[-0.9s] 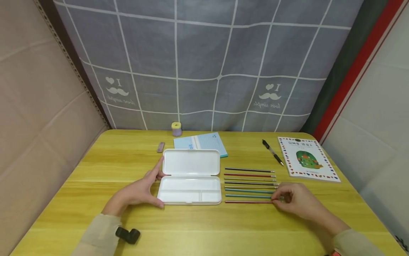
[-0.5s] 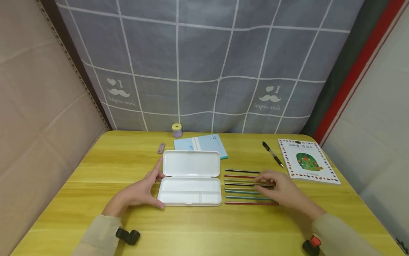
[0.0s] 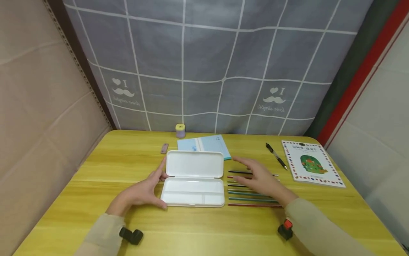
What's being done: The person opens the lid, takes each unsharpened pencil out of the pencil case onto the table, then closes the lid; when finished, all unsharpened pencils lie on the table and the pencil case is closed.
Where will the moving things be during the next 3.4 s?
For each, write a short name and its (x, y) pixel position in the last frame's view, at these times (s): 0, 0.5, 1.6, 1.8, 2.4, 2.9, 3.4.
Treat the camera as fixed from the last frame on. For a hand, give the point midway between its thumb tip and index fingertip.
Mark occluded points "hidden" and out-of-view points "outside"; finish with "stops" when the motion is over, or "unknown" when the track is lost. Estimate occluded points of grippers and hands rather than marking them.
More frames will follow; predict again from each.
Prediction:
white plastic pencil case: (194, 180) (194, 180) (192, 185) (192, 190) stops
right hand: (233, 168) (221, 163) (222, 177) (221, 183) (219, 191) (216, 203) (219, 205)

